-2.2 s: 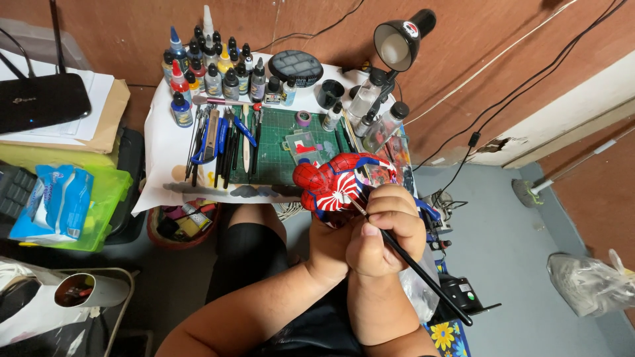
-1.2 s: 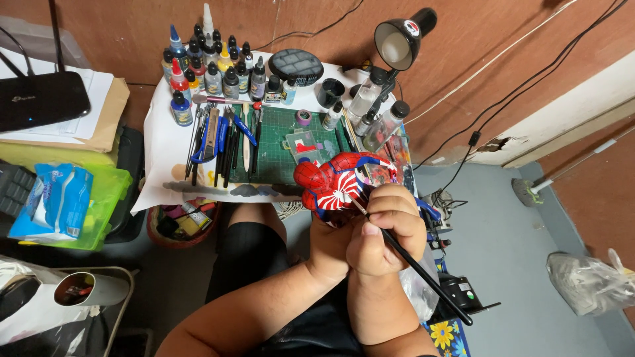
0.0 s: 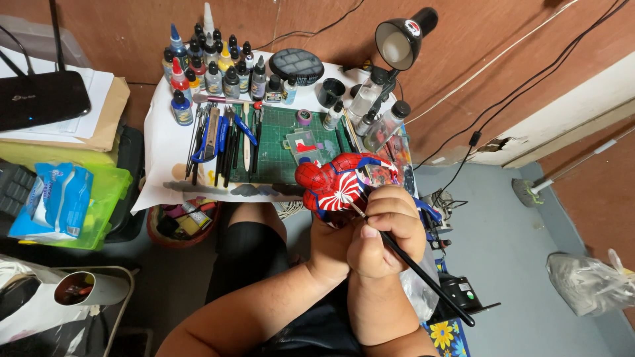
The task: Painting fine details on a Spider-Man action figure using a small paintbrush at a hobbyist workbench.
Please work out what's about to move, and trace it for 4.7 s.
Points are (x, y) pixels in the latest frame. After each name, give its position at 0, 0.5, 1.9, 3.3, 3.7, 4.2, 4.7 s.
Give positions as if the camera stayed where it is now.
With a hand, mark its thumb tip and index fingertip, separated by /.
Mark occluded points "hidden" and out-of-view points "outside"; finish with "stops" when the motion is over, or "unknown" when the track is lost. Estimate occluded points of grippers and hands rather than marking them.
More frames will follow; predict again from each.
Spider-Man action figure: (339, 192) (325, 181) (275, 145) (152, 118) (140, 111) (241, 129) (281, 127)
black fine-tipped paintbrush: (413, 264) (457, 256) (445, 268) (386, 253) (388, 253) (377, 247) (338, 232)
left hand: (362, 219)/(352, 203) (335, 206)/(325, 183) (273, 176)/(272, 142) (159, 155)/(134, 119) (150, 155)/(126, 131) (237, 156)/(232, 137) (282, 157)/(274, 136)
right hand: (365, 227)/(372, 225) (436, 237)/(442, 236) (424, 247)/(428, 246) (373, 243)/(372, 244) (376, 246)/(376, 245) (352, 219)/(342, 209) (299, 214)/(314, 201)

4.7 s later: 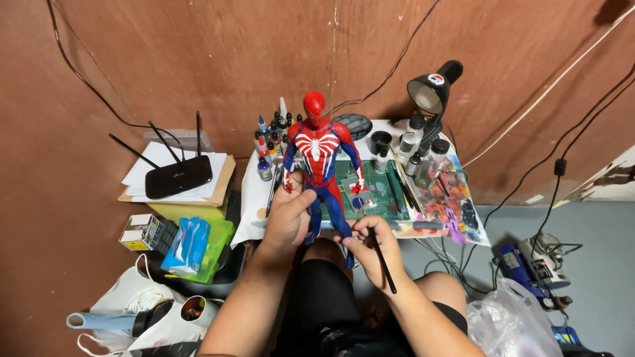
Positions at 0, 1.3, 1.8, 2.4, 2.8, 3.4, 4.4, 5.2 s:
Spider-Man action figure: (320, 169) (326, 178) (294, 168) (289, 210) (290, 223) (289, 215) (292, 235) (318, 227)
black fine-tipped paintbrush: (380, 256) (365, 253) (400, 274) (421, 202) (402, 182) (391, 186) (392, 185) (409, 186)
left hand: (318, 188)/(312, 174) (342, 218)/(338, 204) (314, 210)/(306, 196) (296, 238)/(300, 227) (295, 241)/(308, 247) (301, 216)/(309, 204) (309, 230)/(308, 219) (315, 253)/(313, 243)
right hand: (344, 240)/(356, 229) (348, 236)/(358, 235) (390, 244)/(380, 237) (399, 197)/(398, 194) (390, 182)/(384, 189) (381, 184)/(378, 192) (382, 184)/(379, 191) (400, 185)/(394, 190)

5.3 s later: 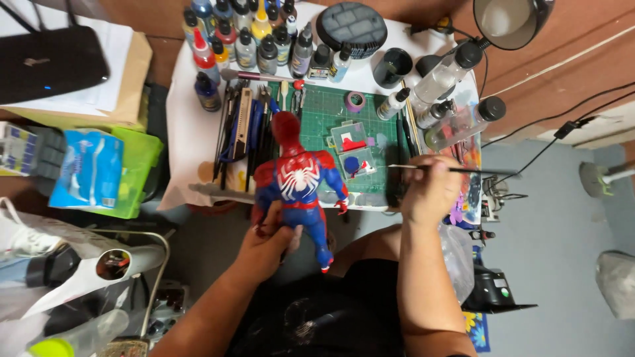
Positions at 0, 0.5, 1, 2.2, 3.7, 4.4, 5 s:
Spider-Man action figure: (300, 194) (371, 254) (383, 274) (384, 281) (385, 286) (384, 282) (383, 280)
black fine-tipped paintbrush: (451, 170) outside outside outside outside outside outside
left hand: (293, 231)/(293, 215) (362, 292)/(358, 293) (375, 320)/(371, 314) (372, 323)/(366, 310) (374, 330)/(371, 316) (372, 325)/(372, 314) (370, 324)/(367, 310)
right hand: (445, 164)/(430, 165) (489, 344)/(488, 323) outside outside outside outside outside

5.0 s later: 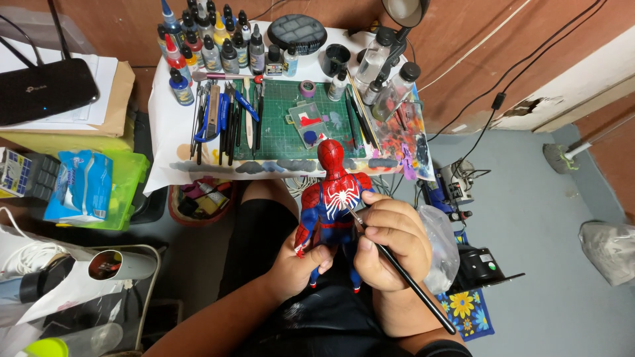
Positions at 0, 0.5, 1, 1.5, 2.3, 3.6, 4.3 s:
Spider-Man action figure: (337, 210) (338, 211) (338, 211) (335, 210) (334, 208) (282, 190) (284, 174)
black fine-tipped paintbrush: (401, 269) (402, 271) (404, 272) (408, 270) (406, 268) (345, 124) (388, 135)
left hand: (331, 247)/(329, 240) (331, 246)/(328, 243) (330, 247)/(328, 242) (329, 245)/(325, 240) (330, 243)/(327, 239) (277, 220)/(274, 207) (286, 204)/(289, 202)
right hand: (364, 240)/(371, 235) (365, 239)/(373, 236) (366, 240)/(374, 238) (374, 238)/(379, 234) (371, 235)/(376, 231) (331, 126)/(335, 129) (369, 133)/(369, 132)

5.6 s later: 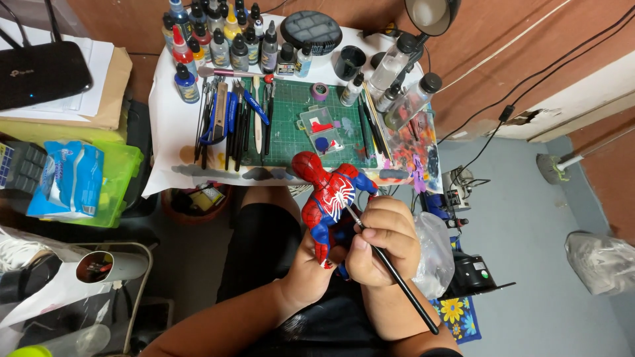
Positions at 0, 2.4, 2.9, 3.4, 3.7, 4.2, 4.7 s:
black fine-tipped paintbrush: (392, 270) (395, 269) (399, 271) (397, 269) (397, 270) (399, 268) (409, 265)
left hand: (350, 246)/(348, 222) (349, 247)/(347, 225) (350, 246)/(348, 224) (350, 246)/(348, 224) (351, 246)/(347, 222) (350, 248)/(345, 225) (346, 240)/(347, 239)
right hand: (360, 237)/(371, 236) (361, 236)/(367, 237) (365, 239)/(370, 240) (367, 235)/(375, 235) (367, 236)/(375, 236) (368, 237)/(376, 236) (379, 240)/(386, 238)

